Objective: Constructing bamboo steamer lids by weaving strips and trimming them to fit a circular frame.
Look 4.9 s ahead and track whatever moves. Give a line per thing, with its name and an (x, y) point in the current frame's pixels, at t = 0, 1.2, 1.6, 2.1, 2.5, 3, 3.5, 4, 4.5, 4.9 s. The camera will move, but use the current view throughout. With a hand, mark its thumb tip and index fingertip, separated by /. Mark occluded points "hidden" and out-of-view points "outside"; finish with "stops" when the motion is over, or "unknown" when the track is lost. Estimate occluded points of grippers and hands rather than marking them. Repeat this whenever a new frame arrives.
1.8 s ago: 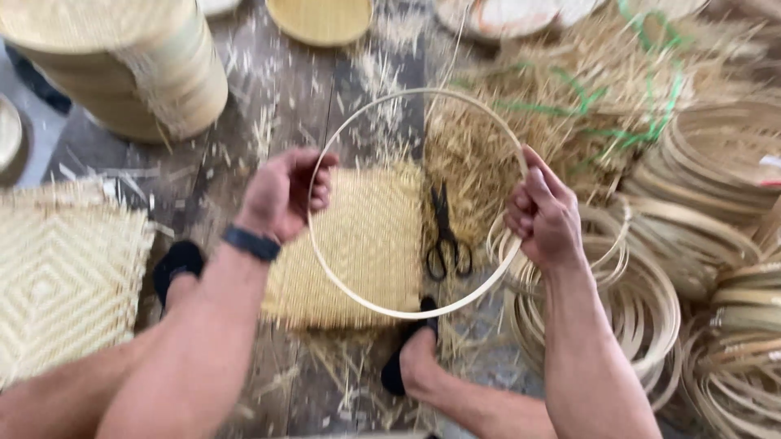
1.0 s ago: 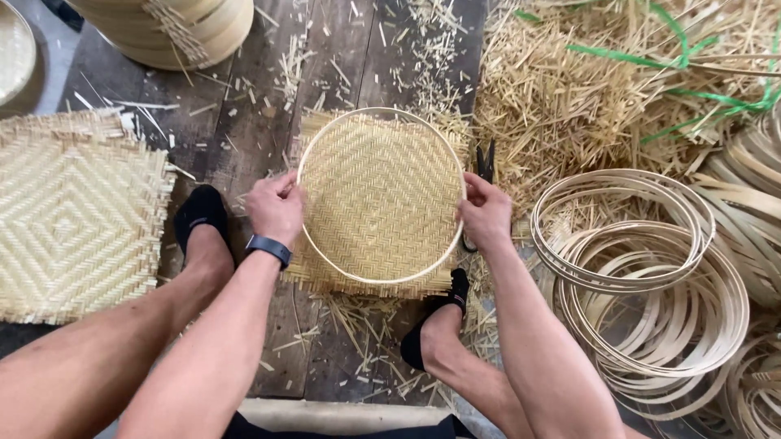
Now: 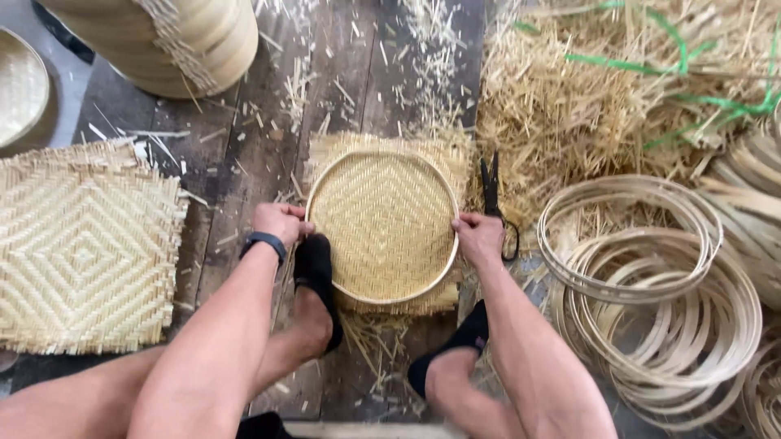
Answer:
thin bamboo hoop: (382, 226) (381, 214) (384, 228) (385, 223) (375, 220) (365, 228) (392, 230) (378, 243) (372, 237) (378, 248)
woven bamboo mat: (384, 224) (380, 218) (383, 232) (384, 225) (375, 220) (365, 227) (392, 231) (378, 243) (372, 237) (378, 248)
round wooden mold: hidden hidden hidden hidden hidden hidden (393, 219) (376, 243) (372, 237) (377, 248)
left hand: (309, 224)/(307, 216) (389, 153)/(392, 156) (391, 152)/(384, 160) (342, 158)/(336, 172) (308, 168)/(300, 170) (284, 197)/(283, 215) (257, 163)/(308, 166) (368, 264)/(325, 233) (348, 258)/(336, 217) (323, 227)/(293, 226)
right hand: (455, 220)/(459, 215) (394, 187)/(394, 168) (425, 168)/(422, 188) (448, 175)/(445, 204) (497, 163)/(492, 181) (469, 235)/(464, 238) (503, 208)/(471, 212) (392, 230)/(405, 192) (385, 246)/(394, 206) (387, 235)/(397, 196)

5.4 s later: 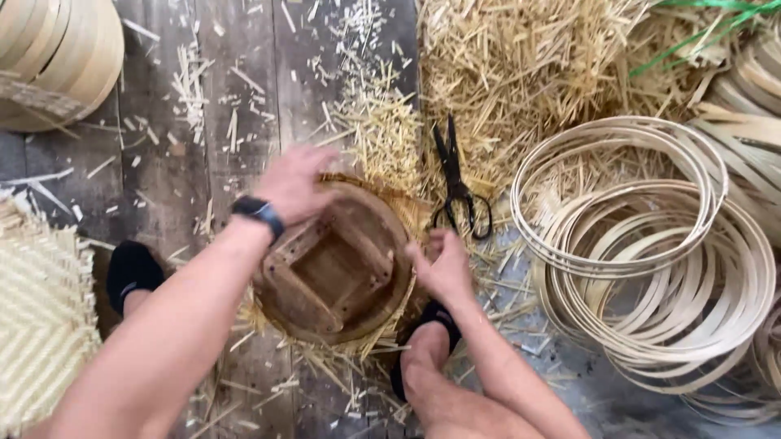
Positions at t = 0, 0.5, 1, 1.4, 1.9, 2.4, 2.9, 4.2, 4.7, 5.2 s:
thin bamboo hoop: (334, 261) (343, 266) (335, 270) (344, 281) (329, 243) (333, 249) (341, 252) (342, 263) (337, 254) (343, 257)
woven bamboo mat: (334, 261) (343, 266) (335, 270) (344, 281) (329, 243) (333, 249) (341, 252) (342, 263) (335, 254) (341, 257)
round wooden mold: (332, 262) (341, 268) (335, 270) (344, 280) (329, 243) (331, 248) (339, 251) (342, 263) (337, 254) (343, 257)
black scissors: (455, 183) (455, 183) (455, 183) (466, 217) (444, 253) (428, 214) (414, 200) (419, 211) (420, 216) (412, 209)
left hand: (338, 193)/(328, 147) (374, 223)/(373, 198) (363, 224)/(336, 182) (323, 255)/(306, 220) (363, 273)/(359, 217) (368, 277)/(369, 216) (352, 293)/(386, 237) (356, 322)/(368, 258) (396, 268)/(353, 215) (382, 298)/(379, 229)
right hand: (415, 245)/(435, 231) (401, 263)/(412, 268) (425, 251)/(438, 249) (468, 244)/(481, 228) (446, 277)/(467, 263) (454, 240)/(468, 237) (448, 230)/(467, 223) (452, 236)/(469, 223) (447, 241)/(463, 232) (453, 242)/(465, 233)

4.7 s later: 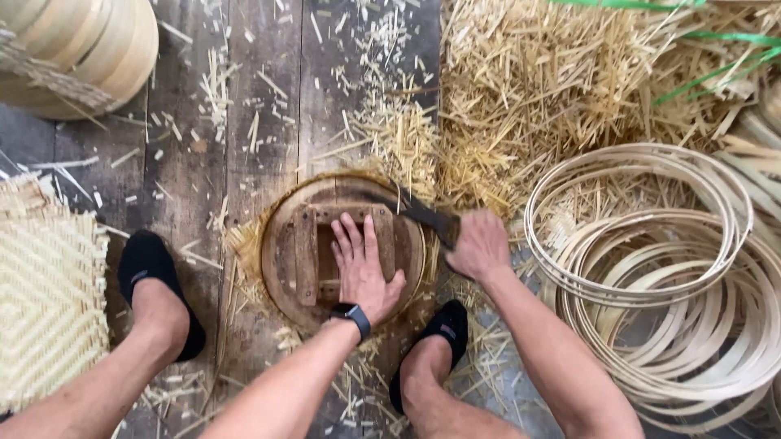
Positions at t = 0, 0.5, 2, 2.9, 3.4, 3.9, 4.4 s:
thin bamboo hoop: (344, 252) (350, 256) (335, 255) (336, 254) (334, 259) (333, 265) (338, 265)
round wooden mold: (344, 252) (350, 256) (335, 255) (336, 254) (334, 259) (333, 265) (341, 267)
black scissors: (430, 218) (421, 211) (417, 207) (415, 201) (415, 206) (476, 210) (460, 217)
left hand: (403, 270)/(362, 214) (386, 300)/(388, 230) (396, 267)/(353, 228) (377, 308)/(368, 247) (339, 322)/(367, 265) (331, 322)/(353, 290) (407, 202)/(390, 197)
right hand: (455, 245)/(471, 237) (460, 246)/(474, 238) (453, 242)/(463, 234) (452, 227)/(464, 222) (443, 238)/(466, 224) (474, 241)/(500, 251) (420, 269)/(420, 271)

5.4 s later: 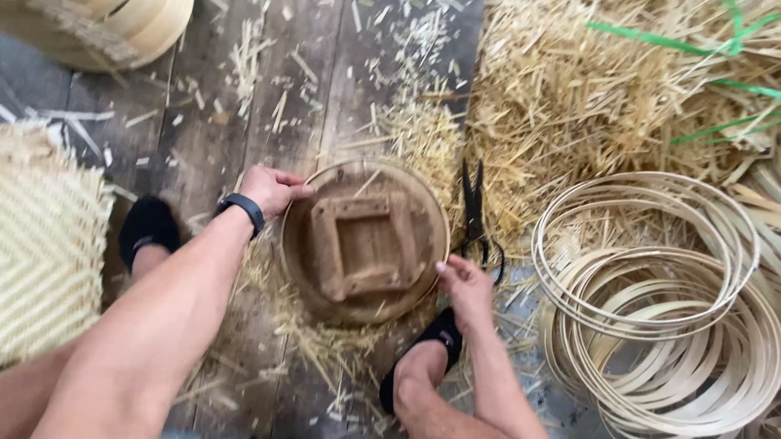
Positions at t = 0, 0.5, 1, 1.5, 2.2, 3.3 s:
thin bamboo hoop: (365, 243) (361, 240) (342, 214) (272, 145) (345, 207) outside
woven bamboo mat: hidden hidden (332, 207) (273, 148) (345, 207) outside
round wooden mold: (365, 244) (364, 238) (367, 212) (451, 272) hidden (363, 234)
left hand: (308, 192)/(298, 185) (296, 284)/(287, 279) (312, 260)/(287, 228) (152, 115)/(178, 137) (411, 282)/(393, 250) outside
right hand: (436, 270)/(442, 262) (426, 281)/(430, 281) (372, 214)/(370, 195) (481, 287)/(446, 272) (437, 295)/(422, 298) (433, 299)/(428, 303)

